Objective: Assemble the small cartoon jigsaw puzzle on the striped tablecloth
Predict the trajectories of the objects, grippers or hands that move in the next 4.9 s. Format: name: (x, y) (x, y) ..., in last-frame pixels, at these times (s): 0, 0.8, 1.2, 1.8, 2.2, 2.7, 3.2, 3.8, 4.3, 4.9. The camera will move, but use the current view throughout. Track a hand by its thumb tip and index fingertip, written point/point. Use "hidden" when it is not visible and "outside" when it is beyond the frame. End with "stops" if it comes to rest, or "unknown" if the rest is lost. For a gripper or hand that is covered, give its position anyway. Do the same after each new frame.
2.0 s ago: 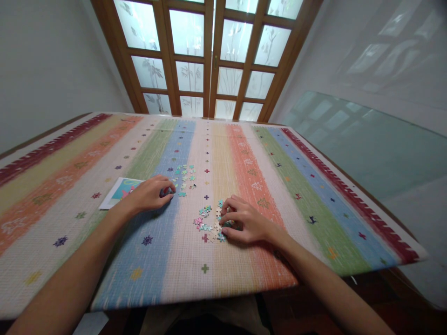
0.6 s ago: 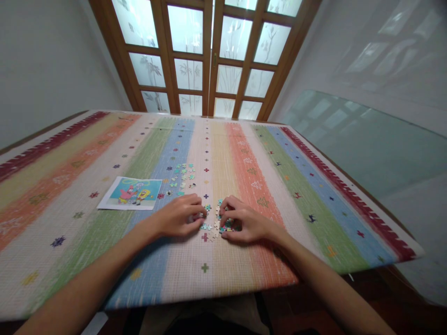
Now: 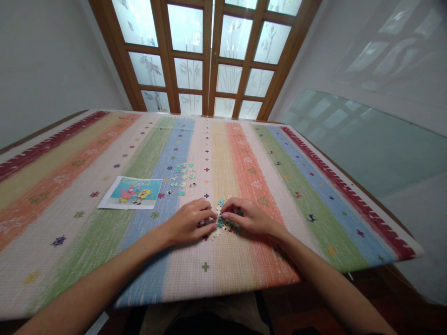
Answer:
teal and cream puzzle piece: hidden hidden hidden (219, 221) (194, 199) (191, 196) stops
light blue puzzle piece: hidden hidden hidden hidden hidden hidden hidden (228, 223) (222, 216) (171, 203)
left hand: (218, 225)/(216, 226) (218, 230)/(225, 227) (220, 230)/(224, 228) (220, 230)/(221, 231) (194, 199)/(193, 203) (188, 198)/(189, 202) (188, 196)/(189, 197) (194, 198)/(199, 200) (219, 220)/(222, 214) (169, 201)/(167, 203)
right hand: (223, 217)/(223, 217) (233, 223)/(226, 224) (229, 234)/(226, 229) (233, 225)/(228, 223) (230, 227)/(224, 225) (231, 227)/(226, 225) (230, 228)/(224, 226) (229, 228)/(229, 227) (223, 216)/(225, 214) (225, 211)/(223, 210)

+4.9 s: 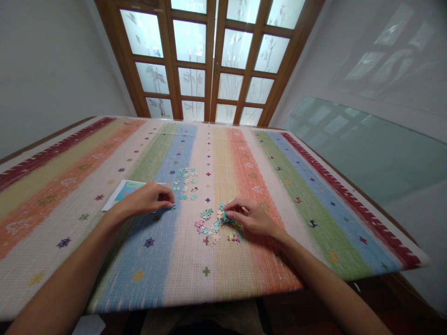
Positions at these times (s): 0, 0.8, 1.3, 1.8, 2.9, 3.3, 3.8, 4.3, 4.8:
turquoise puzzle piece: (225, 213) (222, 217) (190, 206) (183, 206) stops
left hand: (171, 205)/(170, 206) (214, 219)/(210, 219) (188, 206)/(185, 208) (179, 206)/(175, 205) (212, 225)/(213, 225) (216, 227)/(214, 230) (210, 219)/(207, 223) (214, 226)/(213, 229) (216, 229)/(217, 231)
right hand: (226, 216)/(224, 214) (226, 216)/(224, 216) (226, 214)/(224, 213) (232, 206)/(230, 208) (237, 225)/(232, 226) (239, 223)/(233, 225) (238, 219)/(235, 222) (233, 220)/(233, 221) (233, 221)/(234, 221)

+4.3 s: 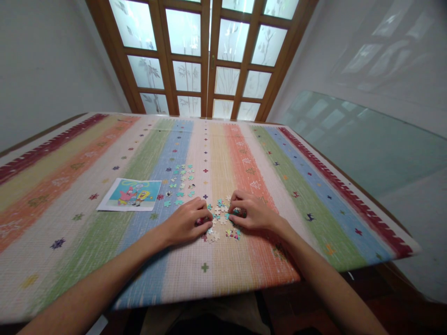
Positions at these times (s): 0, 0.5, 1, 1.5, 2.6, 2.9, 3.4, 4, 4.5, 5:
pale green puzzle piece: hidden hidden hidden (224, 221) (225, 221) (220, 219) (190, 203) stops
teal puzzle piece: hidden hidden hidden hidden hidden hidden hidden hidden (222, 208) (218, 216)
left hand: (211, 222)/(211, 225) (214, 226)/(215, 228) (215, 220)/(212, 228) (206, 213)/(207, 215) (209, 216)/(212, 214) (217, 224)/(217, 227) (190, 202)/(186, 209) (189, 205)/(186, 211) (187, 204)/(189, 207) (215, 220)/(219, 214)
right hand: (231, 216)/(231, 217) (231, 217)/(232, 217) (227, 221)/(225, 218) (226, 224)/(226, 223) (228, 225)/(228, 222) (223, 224)/(225, 221) (225, 219)/(225, 214) (224, 215)/(219, 214) (223, 216)/(219, 208) (222, 217)/(222, 212)

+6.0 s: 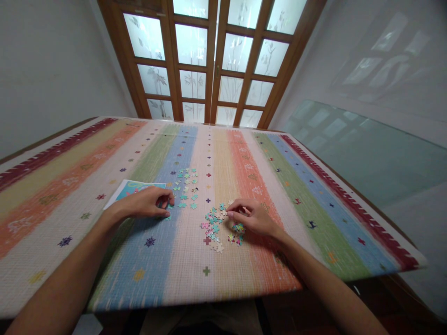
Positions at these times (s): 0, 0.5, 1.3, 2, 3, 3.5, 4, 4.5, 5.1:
left hand: (171, 214)/(169, 208) (171, 206)/(163, 206) (175, 213)/(164, 209) (208, 224)/(212, 226) (213, 223)/(211, 223) (210, 218)/(208, 220) (210, 219)/(211, 220) (209, 217)/(211, 218) (208, 213)/(211, 213)
right hand: (229, 214)/(227, 217) (230, 212)/(229, 215) (232, 208)/(230, 211) (229, 224)/(228, 226) (231, 215)/(229, 217) (232, 213)/(233, 219) (230, 213)/(225, 213) (230, 213)/(226, 213) (229, 214)/(232, 216)

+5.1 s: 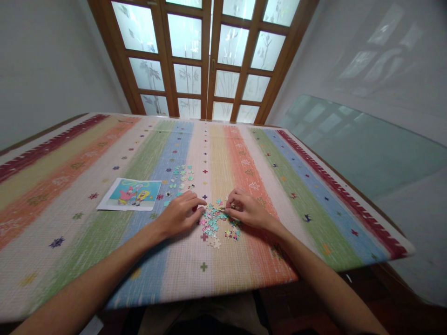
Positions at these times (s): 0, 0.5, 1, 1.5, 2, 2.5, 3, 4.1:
green and yellow puzzle piece: (223, 209) (213, 217) (176, 212) (175, 212) hidden hidden hidden hidden
bright turquoise puzzle piece: hidden hidden hidden hidden hidden hidden (237, 209) (216, 218)
left hand: (204, 209)/(207, 209) (208, 218)/(208, 222) (175, 210)/(170, 214) (175, 210)/(173, 213) (181, 208)/(179, 212) (201, 216)/(199, 222) (201, 216)/(200, 222) (215, 218)/(217, 215)
right hand: (226, 210)/(229, 212) (219, 221)/(220, 220) (225, 209)/(226, 212) (240, 190)/(239, 192) (235, 207)/(236, 209) (239, 200)/(237, 198) (242, 208)/(242, 208) (218, 219)/(218, 222)

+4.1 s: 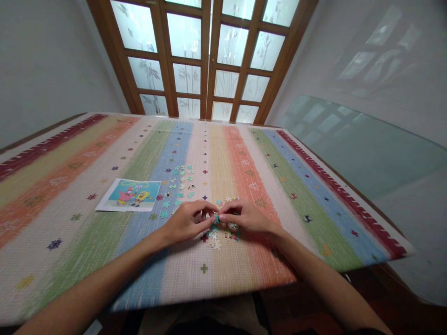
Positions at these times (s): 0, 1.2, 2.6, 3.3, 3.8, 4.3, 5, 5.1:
bright turquoise puzzle piece: (217, 219) (191, 207) (162, 224) hidden hidden hidden (161, 225) (161, 225)
left hand: (215, 219)/(218, 216) (191, 206)/(196, 205) (159, 224)/(154, 219) (167, 223)/(168, 225) (203, 223)/(204, 224) (205, 222)/(207, 225) (211, 232)/(214, 232) (211, 232)/(214, 233)
right hand: (219, 220)/(218, 223) (222, 217)/(221, 203) (240, 193)/(242, 194) (241, 213)/(233, 215) (238, 210)/(231, 211) (232, 206)/(233, 210) (245, 218)/(242, 217) (245, 219)/(241, 218)

